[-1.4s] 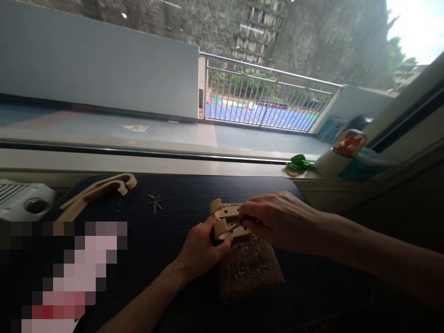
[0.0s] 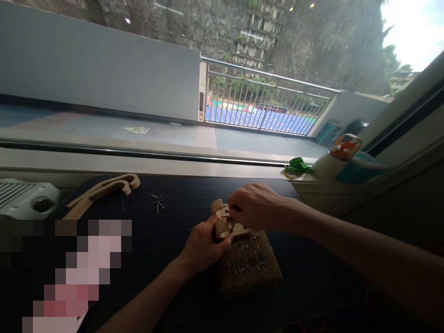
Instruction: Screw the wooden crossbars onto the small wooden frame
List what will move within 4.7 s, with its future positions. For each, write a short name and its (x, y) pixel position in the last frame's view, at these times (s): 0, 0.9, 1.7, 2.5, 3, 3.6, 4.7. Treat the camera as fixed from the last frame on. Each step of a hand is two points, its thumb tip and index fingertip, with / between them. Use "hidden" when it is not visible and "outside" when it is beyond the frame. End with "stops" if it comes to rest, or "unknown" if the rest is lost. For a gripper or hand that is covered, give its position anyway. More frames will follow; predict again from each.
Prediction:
right hand: (232, 209)/(241, 215) (240, 216)/(245, 219) (246, 218)/(247, 219) (239, 212)/(244, 215) (239, 223)/(240, 223) (238, 213)/(240, 213) (241, 215)/(242, 215)

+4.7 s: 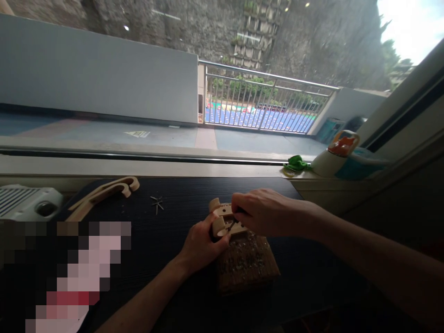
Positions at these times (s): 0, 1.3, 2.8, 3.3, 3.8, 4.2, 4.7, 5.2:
small black screwdriver: (234, 222) (235, 220) (231, 223) (230, 224) (231, 224) (233, 222) (228, 230) (230, 221)
left hand: (227, 234)/(227, 216) (227, 234)/(226, 218) (227, 235)/(225, 218) (227, 235)/(225, 218) (227, 235)/(226, 219) (227, 235)/(225, 219) (224, 240)/(221, 231) (226, 239)/(224, 233)
right hand: (236, 213)/(238, 214) (238, 205)/(240, 207) (241, 218)/(245, 219) (240, 221)/(244, 226) (246, 225)/(240, 226) (240, 219)/(240, 223) (239, 229)/(237, 228) (235, 213)/(233, 216)

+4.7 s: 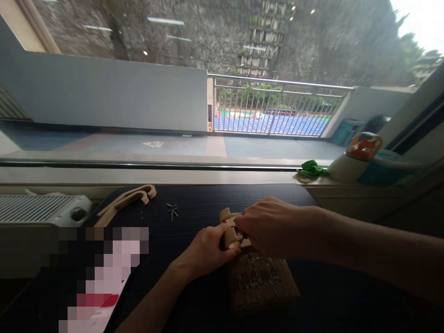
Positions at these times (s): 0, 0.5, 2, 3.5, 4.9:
small black screwdriver: (243, 239) (244, 229) (241, 238) (244, 236) (247, 231)
right hand: (254, 238)/(253, 237) (250, 221)/(247, 224) (253, 237)/(249, 239) (255, 235)/(253, 238) (250, 223)/(250, 215)

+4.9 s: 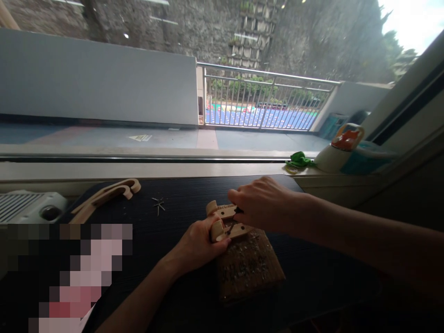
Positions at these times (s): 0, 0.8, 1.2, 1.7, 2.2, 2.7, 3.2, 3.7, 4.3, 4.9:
small black screwdriver: (234, 222) (229, 231) (226, 229) (233, 225) (235, 218) (234, 222) (235, 221) (234, 222) (245, 219) (237, 221)
right hand: (237, 214)/(237, 206) (236, 226)/(232, 226) (224, 214)/(226, 211) (242, 220)/(244, 223) (241, 215)/(238, 214) (240, 216)/(238, 217) (241, 218)/(244, 220) (238, 212)/(240, 213) (251, 210)/(255, 216) (245, 216)/(248, 221)

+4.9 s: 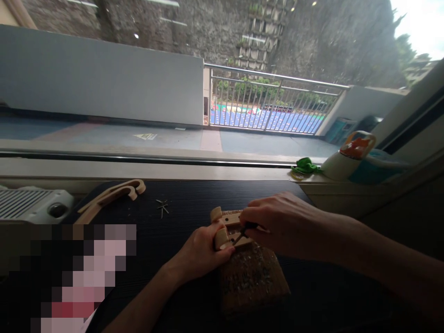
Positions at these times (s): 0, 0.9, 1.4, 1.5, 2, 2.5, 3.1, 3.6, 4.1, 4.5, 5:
small black screwdriver: (243, 230) (235, 232) (236, 229) (236, 230) (233, 236) (238, 232) (237, 234) (235, 235) (233, 240) (235, 237) (235, 236)
right hand: (252, 227)/(255, 232) (245, 225)/(252, 229) (246, 225)/(247, 229) (248, 223)/(249, 227) (240, 230)/(240, 234) (248, 232)/(245, 234) (245, 230)/(245, 232) (237, 228)/(245, 230) (244, 239)/(243, 240) (242, 230)/(246, 232) (244, 229)/(247, 232)

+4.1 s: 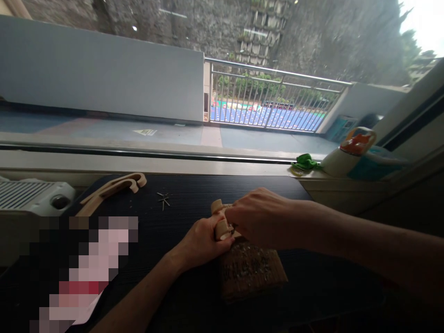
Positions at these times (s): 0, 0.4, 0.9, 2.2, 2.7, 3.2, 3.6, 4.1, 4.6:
small black screwdriver: (234, 229) (235, 227) (236, 226) (242, 223) (237, 222) (240, 220) (238, 221) (242, 240) (242, 247)
small wooden frame with hooked ends: (225, 222) (227, 222) (227, 222) (228, 222) (228, 221) (229, 221) (229, 220) (221, 239) (221, 250)
left hand: (232, 239)/(228, 233) (232, 238)/(228, 233) (231, 238)/(227, 234) (232, 238)/(230, 232) (232, 238)/(228, 233) (231, 238)/(227, 234) (231, 238)/(227, 234) (223, 257)/(218, 249) (222, 271)/(220, 246)
right hand: (244, 228)/(244, 230) (243, 220)/(247, 223) (244, 220)/(247, 223) (253, 229)/(252, 229) (238, 214)/(240, 218) (254, 215)/(255, 221) (246, 212)/(247, 216) (247, 234)/(238, 233) (243, 240)/(239, 233)

